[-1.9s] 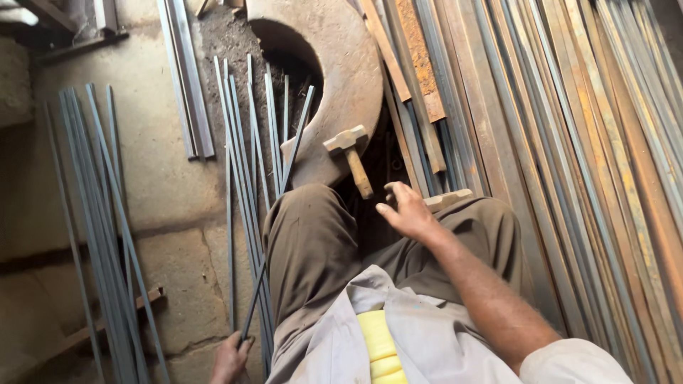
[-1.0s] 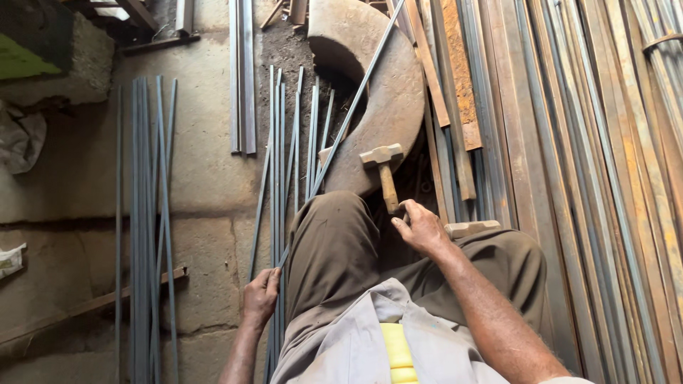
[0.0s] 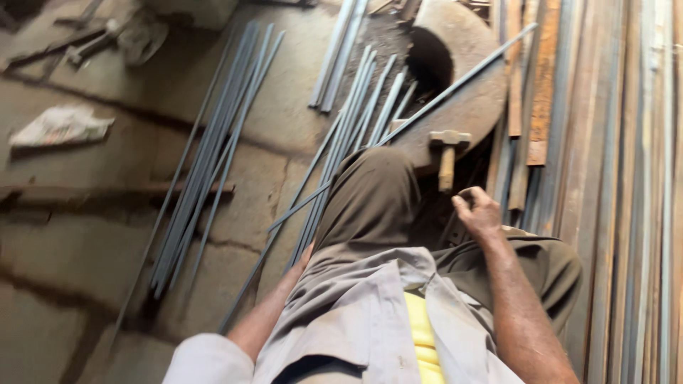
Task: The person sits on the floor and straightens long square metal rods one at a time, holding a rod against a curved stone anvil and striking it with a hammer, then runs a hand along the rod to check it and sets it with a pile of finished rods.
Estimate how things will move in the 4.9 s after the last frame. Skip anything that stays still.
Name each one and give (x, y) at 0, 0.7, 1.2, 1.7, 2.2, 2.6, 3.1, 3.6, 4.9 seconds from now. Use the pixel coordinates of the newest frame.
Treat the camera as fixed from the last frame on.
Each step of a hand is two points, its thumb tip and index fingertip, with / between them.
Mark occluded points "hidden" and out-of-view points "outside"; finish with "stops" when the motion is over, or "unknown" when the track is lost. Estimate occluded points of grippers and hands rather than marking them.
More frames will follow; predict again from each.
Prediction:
long square steel rod: (402, 127) (402, 127) (402, 127) (402, 127) (402, 127) (402, 127) (432, 99) (445, 87) (594, 99)
left hand: (326, 219)/(340, 222) (317, 217)/(337, 218) (332, 106)/(333, 98) (366, 132)/(366, 129) (325, 211)/(339, 215) (307, 237)/(316, 242) (317, 188)/(310, 175) (324, 158)/(322, 160) (585, 73)/(597, 93)
right hand: (453, 196)/(460, 192) (409, 214)/(412, 198) (375, 245)/(366, 241) (387, 263)/(380, 259) (402, 254)/(399, 248) (456, 262)/(466, 258) (458, 252)/(468, 251) (456, 256)/(468, 254) (632, 131)/(574, 119)

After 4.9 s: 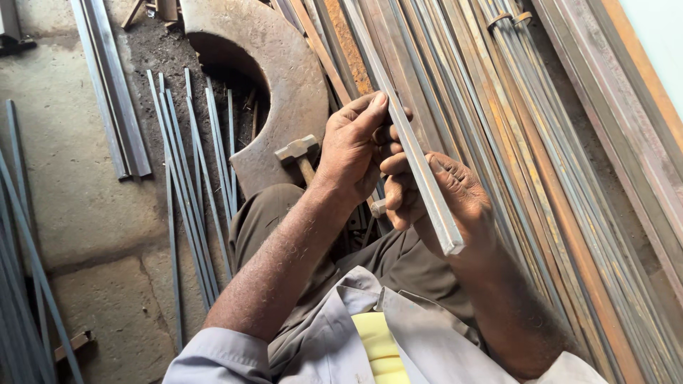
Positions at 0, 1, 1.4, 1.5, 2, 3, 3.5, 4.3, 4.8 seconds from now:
long square steel rod: (397, 112) (327, 127) (259, 145) (240, 171) (209, 208) (213, 212) (261, 117) (309, 110) (389, 88)
small sledge hammer with wooden handle: (304, 163) (304, 163) (304, 163) (304, 163) (303, 153) (288, 106) (305, 154) stops
left hand: (378, 94)/(397, 108) (328, 115)/(329, 126) (195, 260)/(198, 264) (185, 285)/(188, 296) (185, 301)/(185, 304) (183, 325)/(181, 329) (224, 238)/(223, 231) (298, 164)/(303, 174) (384, 104)/(403, 111)
right hand: (442, 160)/(392, 152) (325, 248)/(315, 257) (348, 222)/(346, 217) (341, 205)/(342, 196) (307, 155)/(309, 169) (288, 128)/(300, 125) (313, 170)/(323, 167) (341, 240)/(328, 237) (449, 158)/(390, 167)

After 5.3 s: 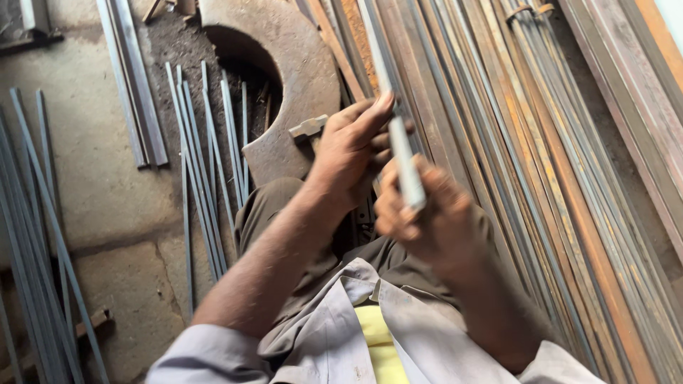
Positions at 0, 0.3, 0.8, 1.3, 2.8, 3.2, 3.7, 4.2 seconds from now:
long square steel rod: (382, 75) (281, 117) (279, 128) (281, 124) (358, 88) (398, 78) (407, 65) (405, 66)
small sledge hammer with wooden handle: (314, 137) (314, 137) (314, 142) (326, 52) (315, 149) stops
left hand: (381, 97)/(395, 108) (251, 198)/(259, 200) (246, 192)/(248, 200) (244, 197)/(248, 207) (353, 142)/(367, 144) (390, 96)/(410, 100) (406, 83)/(416, 96) (391, 67)/(408, 89)
right hand: (431, 162)/(397, 180) (330, 216)/(326, 212) (320, 157)/(325, 166) (324, 102)/(336, 88) outside outside (460, 358)/(461, 347) (413, 305)/(424, 305)

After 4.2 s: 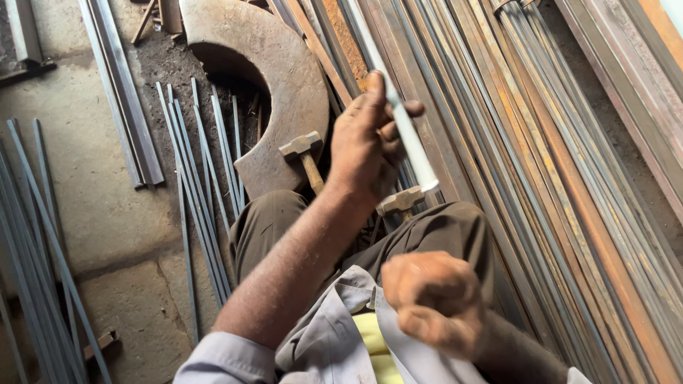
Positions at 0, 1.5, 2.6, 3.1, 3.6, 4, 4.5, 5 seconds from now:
long square steel rod: (382, 73) (50, 339) hidden hidden hidden hidden hidden hidden
small sledge hammer with wooden handle: (306, 160) (306, 160) (306, 160) (306, 160) (306, 160) (304, 159) (314, 178) (298, 101)
long square steel rod: hidden hidden (206, 240) (206, 240) (206, 240) (209, 259) (210, 277) (207, 307)
left hand: (368, 75)/(388, 96) outside (247, 300)/(229, 296) (239, 300)/(229, 296) (251, 318)/(244, 312) (232, 317)/(234, 330) (174, 374)/outside outside
right hand: (401, 318)/(415, 315) (371, 241)/(373, 224) (359, 257)/(365, 249) (355, 256)/(359, 247) (346, 213)/(350, 205) (314, 179)/(322, 177) (329, 197)/(333, 198) (320, 137)/(325, 136)

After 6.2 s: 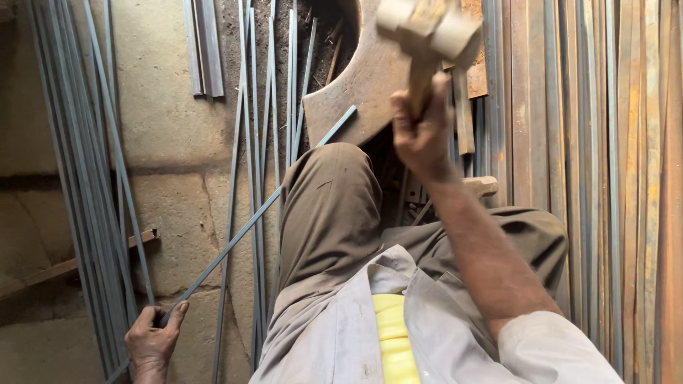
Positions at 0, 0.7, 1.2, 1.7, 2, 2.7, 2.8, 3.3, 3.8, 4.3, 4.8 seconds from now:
small sledge hammer with wooden handle: (424, 59) (370, 107) (381, 131) (380, 132) (380, 133) (383, 134) (381, 133) (383, 132) (396, 51) (390, 49) (357, 56)
long square steel rod: (239, 236) (241, 231) (203, 194) (65, 185) (129, 227) (220, 241) (215, 245) (225, 236) (234, 249) (234, 247) (236, 254)
left hand: (185, 304)/(165, 325) (190, 304)/(165, 319) (181, 258)/(180, 276) outside/(28, 190) (102, 226)/(99, 230) (216, 223)/(230, 221) (223, 229)/(240, 233) (220, 246)/(209, 260) (223, 264)/(218, 280) (221, 267)/(216, 283) (228, 273)/(214, 291)
right hand: (399, 99)/(411, 96) (372, 121)/(383, 109) (374, 154)/(376, 163) (367, 163)/(371, 165) (367, 164)/(372, 167) (384, 165)/(385, 170) (387, 159)/(387, 164) (386, 148)/(386, 155) (403, 104)/(409, 98) (388, 96)/(396, 100) (368, 103)/(377, 100)

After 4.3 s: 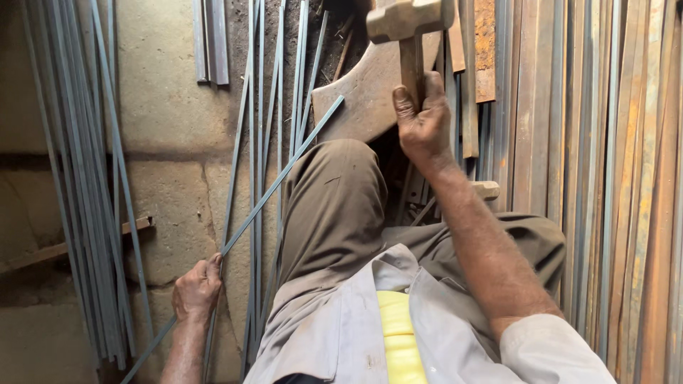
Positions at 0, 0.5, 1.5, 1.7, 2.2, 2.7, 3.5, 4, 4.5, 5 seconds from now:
small sledge hammer with wooden handle: (411, 48) (384, 52) (393, 119) stops
long square steel rod: (234, 239) (235, 245) (284, 184) (283, 173) (352, 55) (430, 61) (583, 53) (588, 54) (598, 57) (356, 56)
left hand: (218, 258)/(211, 274) (225, 265)/(209, 282) (272, 223)/(261, 219) (249, 266)/(238, 264) (279, 168)/(281, 158) (397, 125)/(399, 133) (550, 53)/(568, 64) (542, 52)/(581, 57) (562, 39)/(593, 53) (296, 137)/(299, 140)
right hand: (400, 96)/(407, 99) (383, 101)/(390, 98) (404, 150)/(405, 150) (425, 149)/(430, 142) (418, 193)/(424, 183) (421, 211)/(407, 202) (621, 196)/(543, 170) (646, 189)/(565, 177) (653, 189)/(583, 209) (404, 163)/(406, 153)

